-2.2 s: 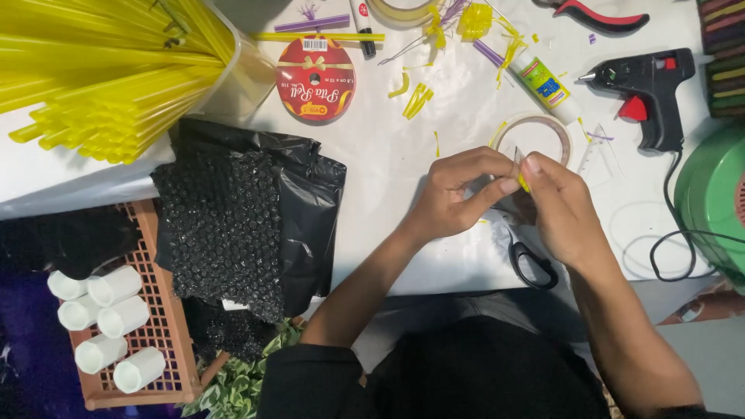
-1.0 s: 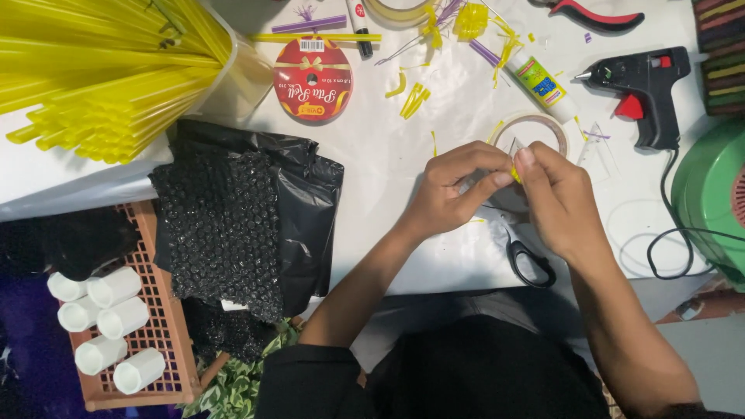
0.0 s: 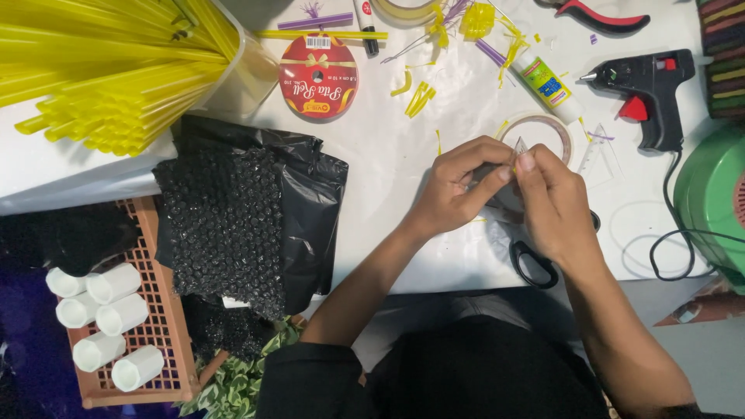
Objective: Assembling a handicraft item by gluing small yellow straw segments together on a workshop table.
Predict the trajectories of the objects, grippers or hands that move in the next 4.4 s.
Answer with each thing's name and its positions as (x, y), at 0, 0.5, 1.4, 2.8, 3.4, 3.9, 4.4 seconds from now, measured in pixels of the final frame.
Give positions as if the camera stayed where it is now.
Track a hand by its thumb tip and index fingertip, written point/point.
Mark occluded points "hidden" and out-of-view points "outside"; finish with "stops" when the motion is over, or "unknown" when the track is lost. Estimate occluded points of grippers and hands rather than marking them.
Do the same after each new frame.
clear plastic ruler: (524, 156) (525, 156) (522, 161) (528, 198) (534, 204) (549, 236) (560, 239)
short yellow straw piece: (512, 171) (512, 173) (511, 175) (523, 176) (524, 175) (526, 173) (533, 176)
left hand: (508, 170)/(522, 166) (506, 168)/(520, 166) (505, 167)/(520, 165) (509, 171)/(523, 166) (507, 167)/(521, 167) (508, 168)/(520, 170) (511, 187)/(516, 185)
right hand: (531, 153)/(513, 184) (522, 157)/(511, 186) (522, 159)/(508, 193) (524, 151)/(512, 195) (528, 148)/(516, 195) (535, 151)/(518, 205) (552, 145)/(542, 203)

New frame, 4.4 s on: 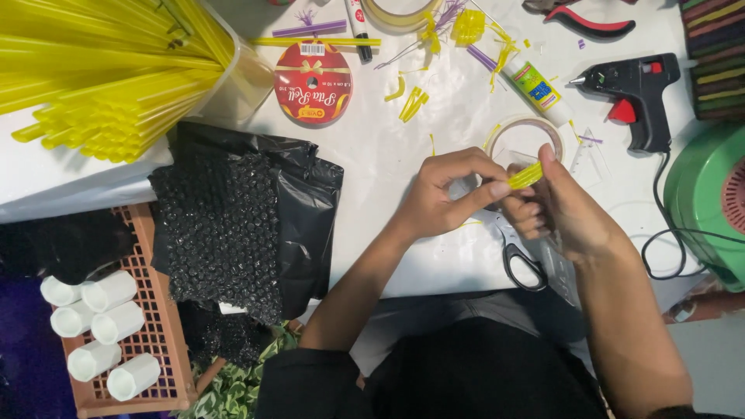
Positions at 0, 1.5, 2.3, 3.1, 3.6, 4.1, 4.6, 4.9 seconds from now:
clear plastic ruler: (552, 239) (565, 174) (543, 242) (512, 159) (613, 192) (564, 185) (547, 178) (543, 178)
short yellow straw piece: (524, 177) (513, 165) (522, 181) (480, 141) (453, 115) (427, 101) stops
left hand: (502, 188)/(507, 186) (495, 175)/(497, 174) (500, 180)/(506, 181) (499, 177)/(501, 177) (442, 126)/(445, 128) (416, 114)/(418, 108) (391, 106)/(395, 88) (409, 116)/(411, 103)
right hand: (542, 146)/(534, 203) (591, 144)/(563, 186) (547, 152)/(533, 209) (512, 160)/(513, 193) (652, 151)/(600, 191) (573, 166)/(563, 202) (550, 176)/(548, 212) (546, 179)/(546, 215)

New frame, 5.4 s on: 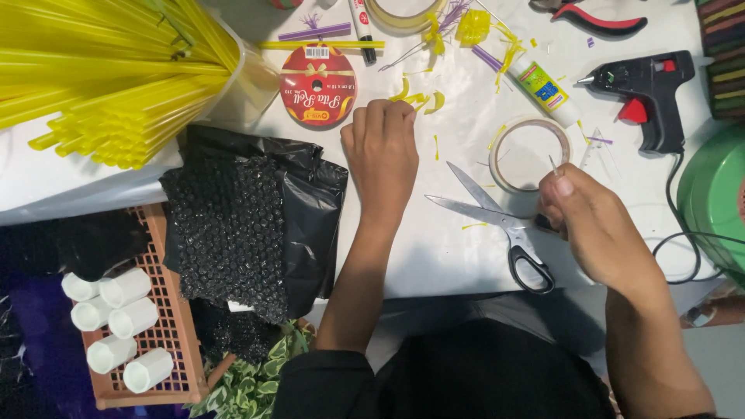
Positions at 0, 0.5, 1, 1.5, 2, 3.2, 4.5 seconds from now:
clear plastic ruler: (558, 177) (561, 181) (589, 191) (583, 188) (560, 212) (585, 189) (572, 203)
short yellow straw piece: (414, 101) (411, 101) (494, 162) (504, 174) (500, 180) (517, 183) (519, 188)
left hand: (409, 113)/(407, 115) (404, 108)/(401, 110) (487, 163)/(486, 165) (518, 191)/(512, 165) (506, 179)/(514, 181) (514, 187)/(521, 184) (510, 184)/(515, 188)
right hand: (560, 177)/(560, 213) (515, 208)/(536, 192) (561, 188)/(511, 156) (530, 174)/(532, 172) (519, 195)/(522, 187) (543, 177)/(550, 181) (549, 189)/(543, 185)

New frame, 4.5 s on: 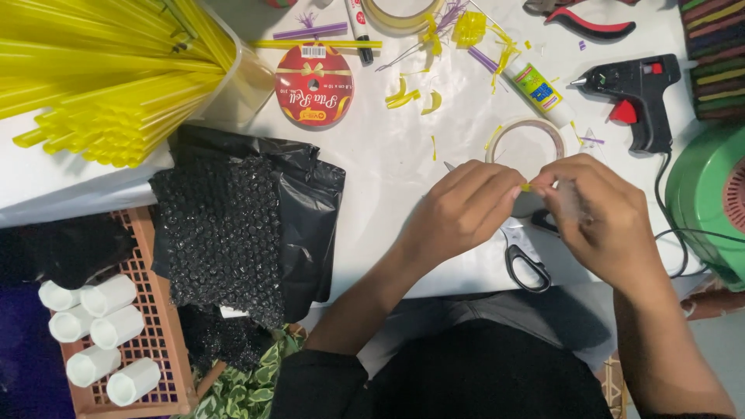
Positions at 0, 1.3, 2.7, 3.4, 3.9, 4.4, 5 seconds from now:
clear plastic ruler: (570, 201) (530, 173) (550, 216) (540, 168) (528, 196) (571, 180) (527, 167)
short yellow straw piece: (525, 186) (535, 183) (532, 191) (543, 183) (524, 184) (523, 183) (517, 182)
right hand: (547, 188)/(542, 184) (533, 184)/(538, 199) (545, 176)/(528, 209) (530, 177)/(556, 182) (531, 176)/(532, 213) (594, 162)/(563, 197) (531, 168)/(536, 195)

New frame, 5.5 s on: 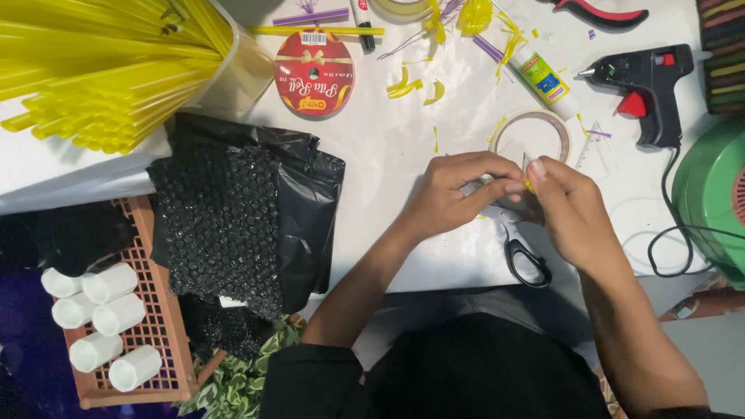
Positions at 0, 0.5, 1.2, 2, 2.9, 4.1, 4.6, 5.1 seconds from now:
clear plastic ruler: (527, 175) (586, 239) (526, 166) (530, 164) (565, 169) (579, 157) (540, 169) (533, 175)
short yellow straw piece: (527, 184) (534, 188) (534, 182) (533, 176) (524, 171) (415, 88) (417, 74) (417, 74)
left hand: (514, 185)/(520, 182) (510, 188)/(515, 187) (514, 183)/(518, 186) (508, 185)/(517, 173) (503, 180)/(513, 167) (420, 106)/(420, 96) (405, 84)/(407, 82) (396, 100)/(401, 98)
right hand: (536, 165)/(536, 201) (588, 160)/(582, 208) (527, 168)/(523, 200) (504, 187)/(546, 189) (537, 176)/(572, 175) (595, 156)/(579, 189) (542, 173)/(554, 202) (531, 182)/(547, 208)

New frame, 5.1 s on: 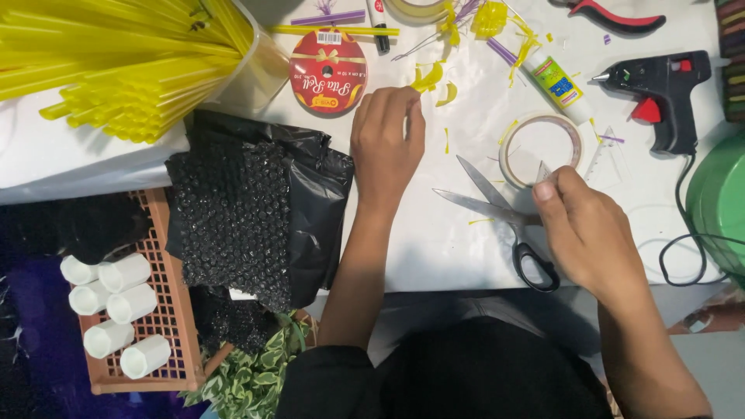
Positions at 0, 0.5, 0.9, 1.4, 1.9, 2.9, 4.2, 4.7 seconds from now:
clear plastic ruler: (545, 177) (551, 168) (592, 198) (562, 188) (604, 187) (591, 169) (591, 181) (601, 180)
short yellow straw piece: (419, 87) (425, 87) (450, 108) (519, 167) (523, 162) (530, 176) (531, 175) (539, 180)
left hand: (410, 99)/(416, 98) (411, 93)/(417, 89) (438, 113)/(436, 105) (498, 166)/(501, 163) (529, 175)/(528, 165) (523, 179)/(525, 178) (526, 176)/(529, 168) (528, 193)/(536, 189)
right hand: (543, 184)/(558, 211) (535, 178)/(569, 199) (513, 169)/(538, 142) (540, 168)/(526, 171) (544, 175)/(548, 176) (533, 175)/(544, 177) (541, 166)/(546, 171) (557, 172)/(549, 188)

